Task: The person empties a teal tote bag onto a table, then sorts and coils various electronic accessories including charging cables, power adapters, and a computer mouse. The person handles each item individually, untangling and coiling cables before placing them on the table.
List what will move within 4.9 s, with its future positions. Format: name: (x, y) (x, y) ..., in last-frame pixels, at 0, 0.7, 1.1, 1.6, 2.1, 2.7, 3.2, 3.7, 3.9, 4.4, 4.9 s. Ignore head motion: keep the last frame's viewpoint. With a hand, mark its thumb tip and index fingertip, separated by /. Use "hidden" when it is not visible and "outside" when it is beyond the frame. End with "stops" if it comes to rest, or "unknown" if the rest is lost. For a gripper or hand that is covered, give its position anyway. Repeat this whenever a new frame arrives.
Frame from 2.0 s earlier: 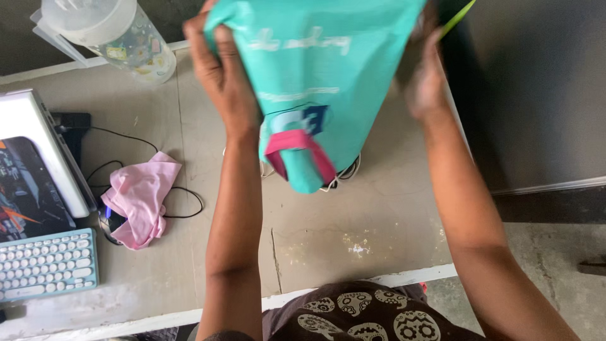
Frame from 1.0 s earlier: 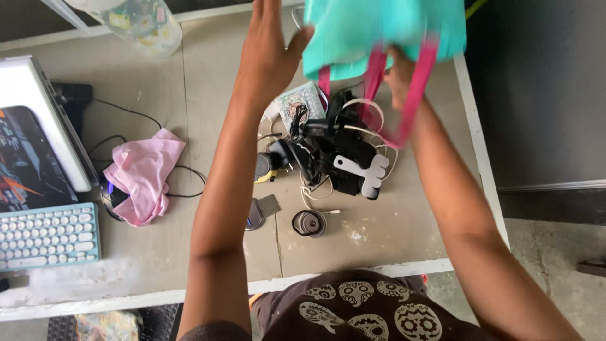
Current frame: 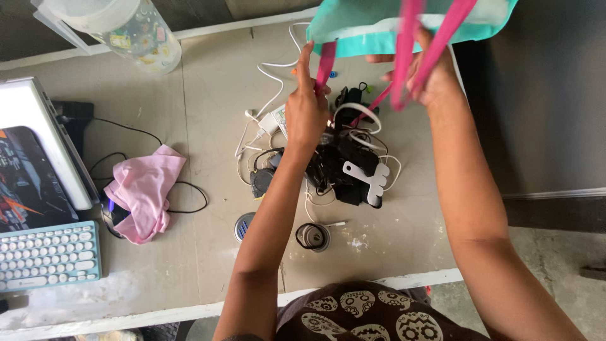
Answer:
teal tote bag with pink handles: (407, 23) (397, 22) (373, 39) (371, 46) (366, 55) (361, 49) (366, 44) (358, 44) (355, 41) (328, 49) (324, 51)
black phone mount with strap: (348, 106) (348, 106) (348, 106) (330, 111) (336, 127) (353, 124) (334, 112) (336, 111) (343, 101) (575, 23) (590, 65)
left hand: (318, 91)/(302, 43) (312, 78)/(305, 78) (315, 98)/(303, 89) (308, 88)/(308, 85) (255, 76)/(253, 74) (275, 91)/(255, 73) (312, 142)/(315, 122) (328, 152)/(326, 142) (324, 146)/(322, 136) (245, 103)/(244, 94) (358, 125)/(359, 117)
right hand: (421, 23)/(402, 30) (421, 13)/(407, 16) (398, 123)/(398, 134) (324, 116)/(326, 101) (413, 101)/(403, 113) (391, 121)/(378, 119) (348, 125)/(333, 102) (349, 127)/(327, 98) (340, 117)/(330, 88) outside/(577, 9) outside/(591, 60)

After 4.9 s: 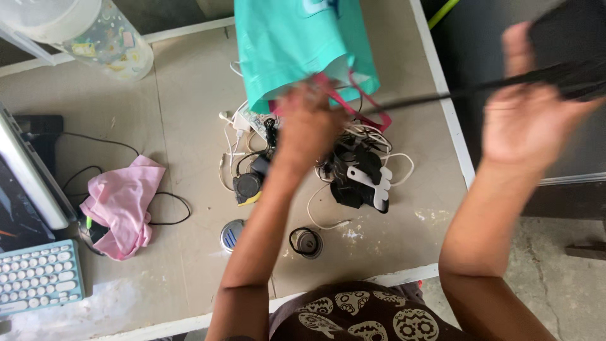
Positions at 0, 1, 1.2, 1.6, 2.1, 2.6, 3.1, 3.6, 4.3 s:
black phone mount with strap: (570, 49) (356, 155) (345, 173) (349, 185) (361, 180) (365, 179) (350, 167) (408, 119) (367, 183)
left hand: (342, 121)/(343, 113) (328, 177)/(322, 147) (325, 172)/(324, 164) (317, 197)/(311, 188) (333, 154)/(334, 147) (336, 152)/(338, 146) (325, 183)/(325, 181) (357, 178)/(358, 171) (342, 155)/(358, 141)
right hand: outside/(570, 44) (375, 168)/(374, 143) (365, 188)/(353, 147) (348, 217)/(338, 161) (351, 219)/(364, 150) (354, 210)/(375, 144) (344, 191)/(345, 137) (388, 157)/(418, 105) (370, 215)/(376, 154)

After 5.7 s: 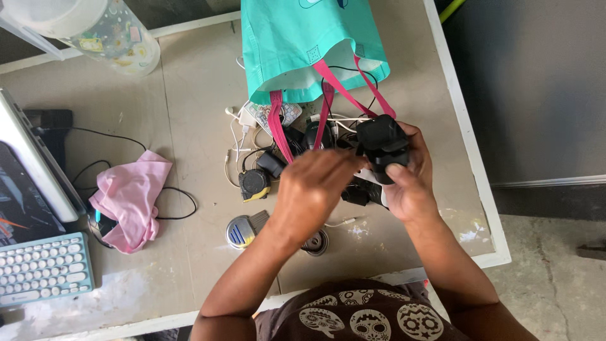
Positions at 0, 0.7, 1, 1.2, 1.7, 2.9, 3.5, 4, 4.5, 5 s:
black phone mount with strap: (383, 147) (382, 171) (391, 164) (387, 161) (398, 161) (400, 153) (376, 160) (367, 172) (365, 189) (361, 186)
left hand: (347, 172)/(358, 158) (351, 183)/(395, 170) (375, 196)/(403, 146) (368, 183)/(368, 115) (363, 167)/(364, 150) (358, 160)/(362, 149) (347, 160)/(353, 150) (358, 154)/(359, 140) (367, 164)/(365, 152) (354, 157)/(352, 147)
right hand: (393, 167)/(391, 124) (391, 193)/(387, 131) (398, 190)/(394, 129) (393, 190)/(400, 128) (413, 192)/(415, 128) (399, 190)/(415, 122) (369, 186)/(397, 128) (362, 198)/(375, 138) (381, 219)/(374, 157) (363, 207)/(382, 159)

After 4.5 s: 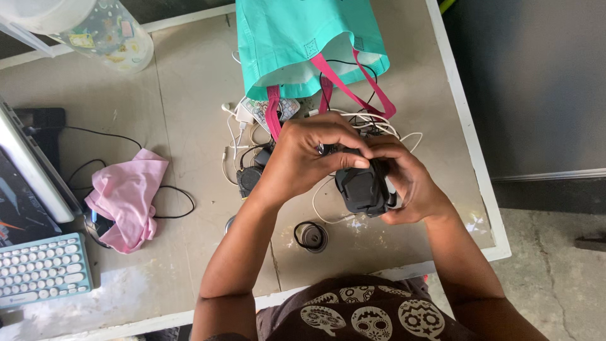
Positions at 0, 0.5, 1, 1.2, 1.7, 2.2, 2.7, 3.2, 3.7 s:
black phone mount with strap: (364, 186) (360, 182) (354, 192) (355, 187) (370, 152) (363, 154) (370, 170) stops
left hand: (366, 160)/(364, 148) (352, 153)/(350, 143) (357, 166)/(360, 153) (361, 170)/(364, 154) (357, 174)/(366, 161) (351, 190)/(361, 172) (360, 161)/(359, 144) (345, 164)/(349, 153) (352, 178)/(352, 160)
right hand: (380, 215)/(373, 153) (361, 203)/(380, 155) (365, 216)/(389, 158) (366, 213)/(385, 155) (359, 171)/(380, 130) (360, 167)/(366, 147) (353, 172)/(377, 167) (349, 188)/(367, 172) (354, 191)/(380, 165)

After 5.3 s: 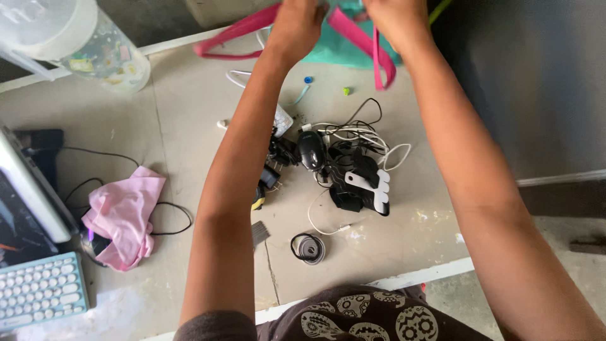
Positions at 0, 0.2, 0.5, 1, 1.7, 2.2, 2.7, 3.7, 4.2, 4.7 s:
white USB cable: (358, 135) (358, 135) (358, 135) (348, 150) (350, 166) (328, 116) (315, 111) (423, 64) (445, 78) (486, 115)
thin black cable: (365, 116) (365, 116) (365, 116) (365, 116) (365, 116) (365, 116) (365, 116) (317, 109) (273, 146) (203, 173)
small black computer mouse: (312, 150) (312, 150) (307, 138) (305, 145) (319, 138) (309, 142) stops
left hand: (327, 10)/outside (295, 52)/(291, 34) (326, 164)/(327, 138) (294, 143)/(306, 126) (331, 145)/(334, 140) (214, 79)/(217, 66) (247, 87)/(247, 89) (204, 143)/(213, 142) (128, 175)/(132, 167) (98, 193)/(85, 175)

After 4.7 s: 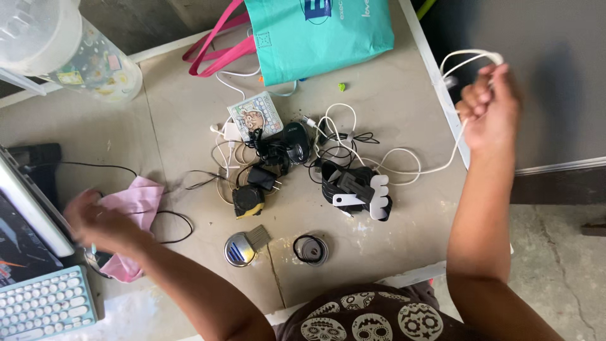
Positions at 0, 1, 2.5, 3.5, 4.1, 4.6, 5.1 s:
white USB cable: (466, 104) (466, 124) (346, 142) (347, 170) (277, 166) (274, 144) (279, 157)
thin black cable: (194, 182) (182, 163) stops
pink cloth: (131, 216) (131, 216) (131, 216) (131, 216) (118, 231) (325, 138) (440, 130)
left hand: (89, 209)/(75, 193) (393, 175)/(396, 171) (335, 149)/(329, 147) (137, 163)/(144, 150) (137, 219)/(118, 208) (318, 158)/(305, 128) (415, 140)/(399, 130)
right hand: (508, 61)/(484, 73) (545, 57)/(556, 48) (376, 141)/(351, 143) (497, 97)/(470, 107) (364, 131)/(340, 123) (367, 132)/(360, 103) (441, 112)/(444, 94)

